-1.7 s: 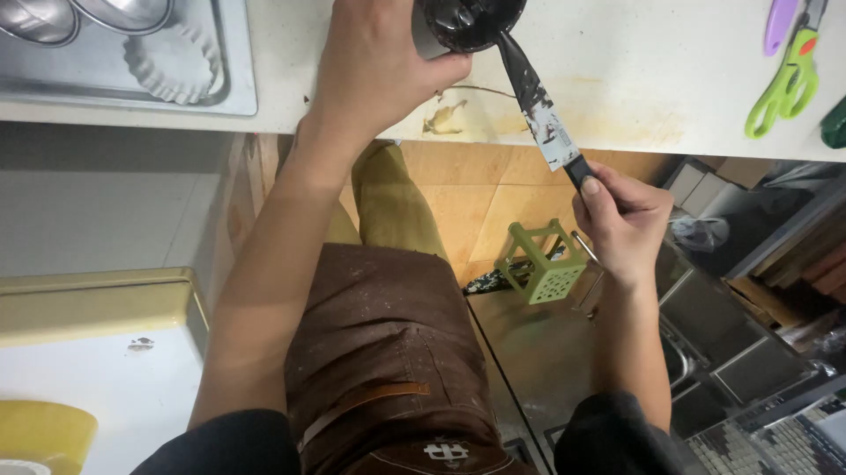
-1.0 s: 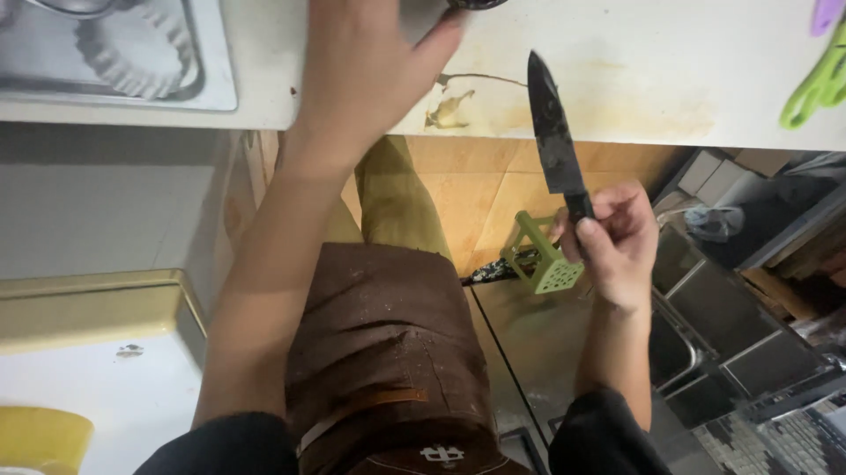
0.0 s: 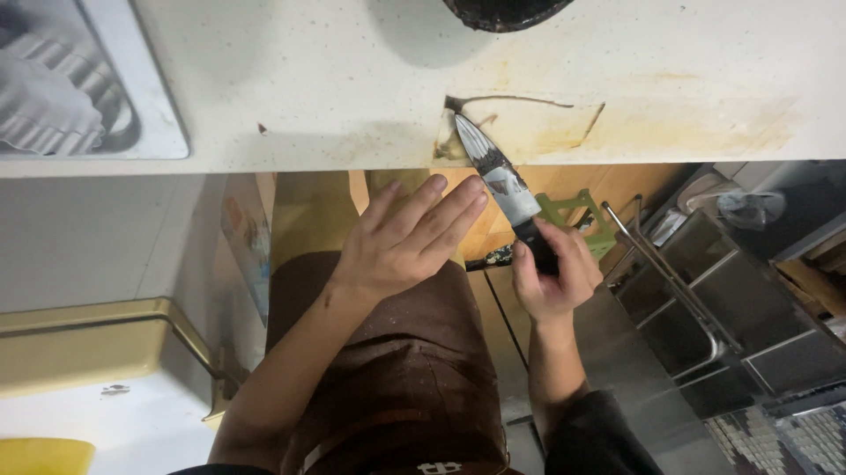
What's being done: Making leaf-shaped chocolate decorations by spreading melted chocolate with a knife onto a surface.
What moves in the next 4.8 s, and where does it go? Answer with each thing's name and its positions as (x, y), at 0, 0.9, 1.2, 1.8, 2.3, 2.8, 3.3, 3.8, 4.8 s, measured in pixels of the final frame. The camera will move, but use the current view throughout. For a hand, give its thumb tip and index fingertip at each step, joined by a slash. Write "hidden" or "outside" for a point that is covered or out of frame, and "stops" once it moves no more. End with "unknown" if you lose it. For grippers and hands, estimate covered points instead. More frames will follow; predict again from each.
black-handled knife: (512, 195) (514, 196) (520, 203) (521, 218) (527, 225) (578, 98) (645, 174) (593, 159) (588, 129)
metal cup of melted chocolate: (508, 12) (508, 12) (508, 12) hidden hidden outside outside (568, 10) outside
left hand: (445, 207)/(485, 192) (454, 211)/(493, 197) (463, 224)/(500, 209) (471, 240)/(502, 220) (439, 230)/(467, 214) (511, 22)/outside (533, 13)/outside (590, 59)/outside (545, 45)/outside
right hand: (517, 239)/(538, 217) (523, 241)/(541, 222) (526, 247)/(546, 228) (528, 259)/(546, 241) (533, 268)/(546, 250) (575, 183)/(611, 152) (636, 258)/(663, 231) (646, 232)/(639, 201) (631, 214)/(631, 177)

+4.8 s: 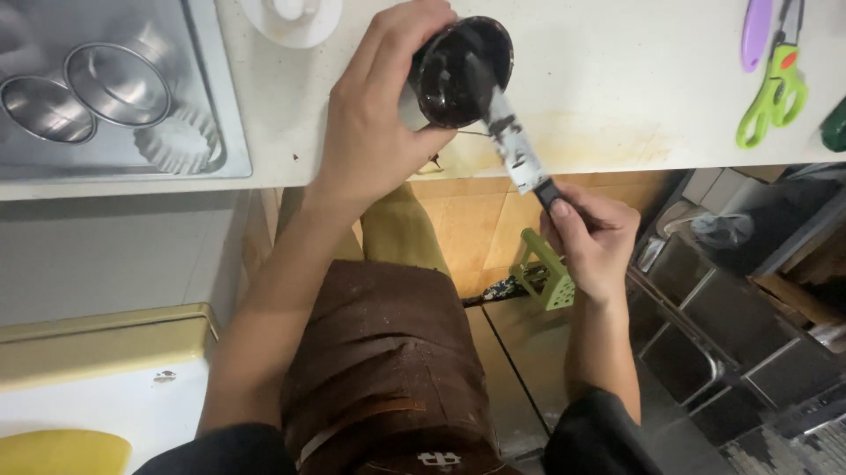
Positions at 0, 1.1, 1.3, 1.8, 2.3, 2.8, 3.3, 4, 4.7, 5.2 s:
black-handled knife: (518, 152) (536, 186) (538, 171) (506, 155) (523, 175) (514, 208) (485, 199) (487, 200) (489, 200) (499, 212)
metal cup of melted chocolate: (460, 71) (445, 63) (445, 59) (444, 66) (441, 70) (451, 95) stops
left hand: (471, 102)/(451, 20) (452, 90)/(442, 11) (443, 95)/(432, 7) (443, 96)/(424, 17) (436, 97)/(417, 30) (416, 216)/(417, 199) (449, 224)/(472, 202) (449, 221)/(473, 199) (453, 225)/(476, 204) (462, 233)/(485, 212)
right hand: (556, 206)/(552, 181) (577, 233)/(568, 223) (571, 218)/(563, 204) (528, 201)/(522, 198) (556, 220)/(547, 208) (533, 245)/(532, 232) (496, 236)/(515, 223) (495, 234)/(514, 224) (498, 236)/(515, 226) (503, 244)/(523, 234)

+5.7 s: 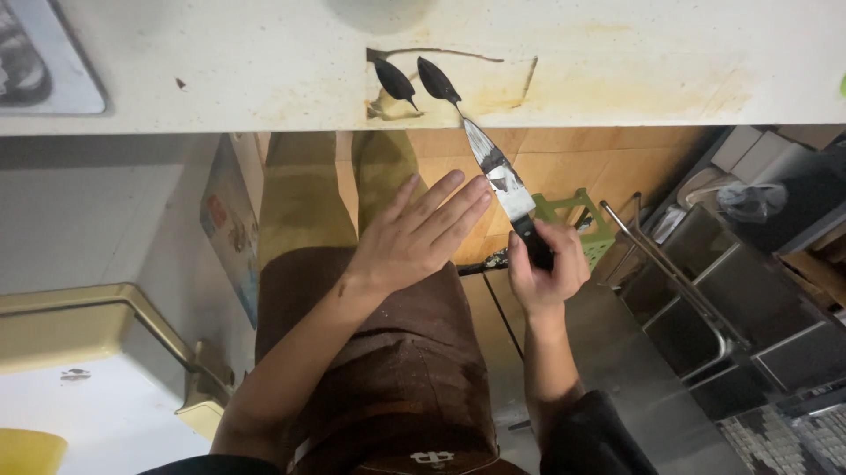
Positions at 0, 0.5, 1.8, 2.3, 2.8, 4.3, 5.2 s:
black-handled knife: (509, 190) (542, 162) (597, 93) (624, 35) (522, 112) (539, 159) (527, 115)
left hand: (455, 213)/(492, 193) (393, 100)/(333, 7) outside outside outside outside (485, 15)/outside
right hand: (513, 232)/(536, 220) (537, 220)/(544, 201) (602, 179)/(568, 173) (594, 140)/(590, 116) (572, 194)/(574, 144) (574, 222)/(568, 192) (563, 194)/(569, 150)

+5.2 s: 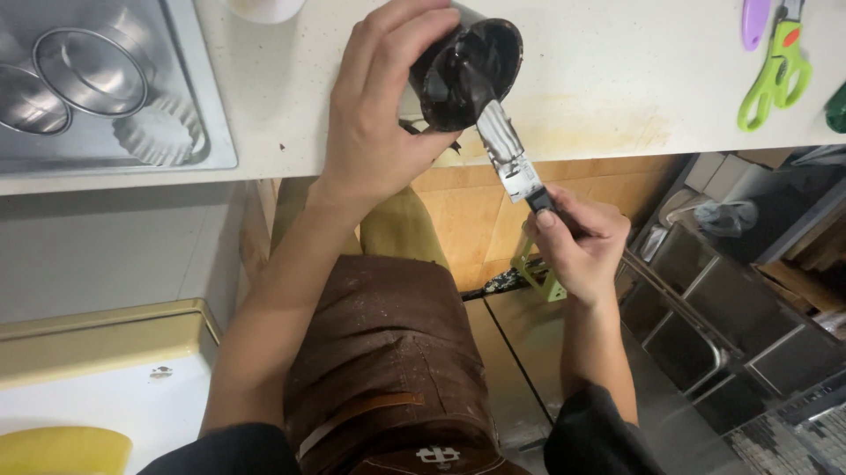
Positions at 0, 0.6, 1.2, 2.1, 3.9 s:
black-handled knife: (513, 161) (514, 163) (519, 182) (503, 162) (513, 171)
metal cup of melted chocolate: (465, 71) (461, 66) (446, 62) (446, 52) hidden
left hand: (479, 102)/(452, 18) (469, 93)/(444, 14) (461, 89)/(431, 11) (451, 82)/(423, 1) unknown
right hand: (543, 215)/(545, 183) (541, 219)/(542, 190) (550, 231)/(546, 206) (525, 211)/(522, 192) (541, 215)/(527, 212)

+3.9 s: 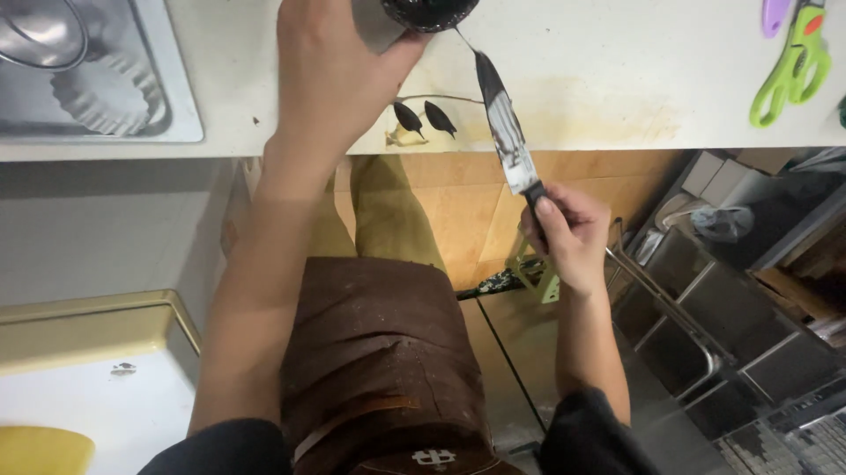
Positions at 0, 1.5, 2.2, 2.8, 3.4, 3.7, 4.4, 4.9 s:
black-handled knife: (514, 154) (504, 175) (503, 179) (507, 200) (510, 204) (511, 210) (490, 77) (524, 121)
metal cup of melted chocolate: hidden (426, 35) (426, 35) hidden hidden hidden (423, 3) outside
right hand: (542, 202)/(528, 199) (513, 213)/(530, 200) (512, 217)/(528, 204) (514, 238)/(530, 224) (516, 241)/(532, 229) (518, 245)/(528, 232) (504, 145)/(522, 115) (544, 183)/(559, 160)

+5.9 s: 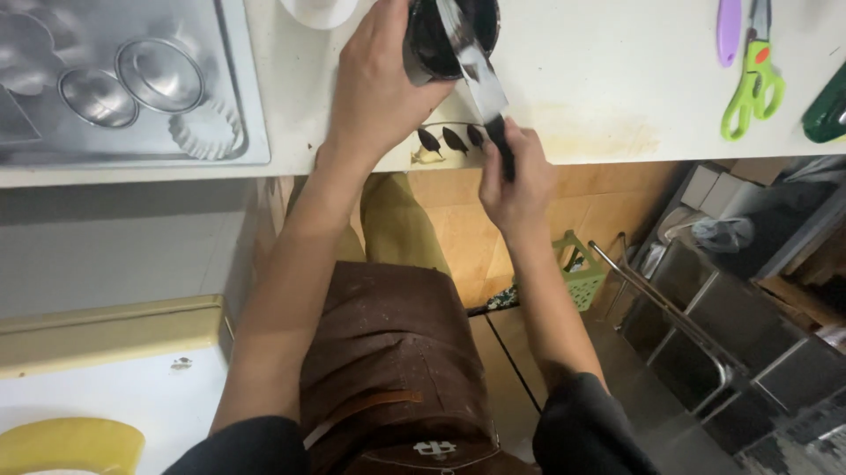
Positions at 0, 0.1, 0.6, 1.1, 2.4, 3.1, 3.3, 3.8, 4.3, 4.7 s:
black-handled knife: (482, 86) (486, 97) (555, 156) (563, 152) (538, 147) (534, 148) (523, 151) (517, 151) (516, 126) (517, 116)
metal cup of melted chocolate: (449, 37) (452, 37) (434, 39) (473, 49) (489, 70) (483, 72) (478, 70) (454, 50) (477, 58) (454, 49)
left hand: (456, 67)/outside (454, 67)/outside (471, 67)/outside (470, 70)/(469, 1) (491, 97)/outside (486, 102)/outside (479, 105)/outside (441, 75)/outside (470, 44)/outside (440, 78)/outside
right hand: (492, 140)/(502, 125) (499, 150)/(507, 137) (570, 219)/(566, 202) (587, 211)/(585, 185) (574, 195)/(572, 167) (568, 196)/(564, 168) (557, 199)/(557, 172) (551, 196)/(546, 178) (553, 160)/(550, 137) (546, 157)/(540, 134)

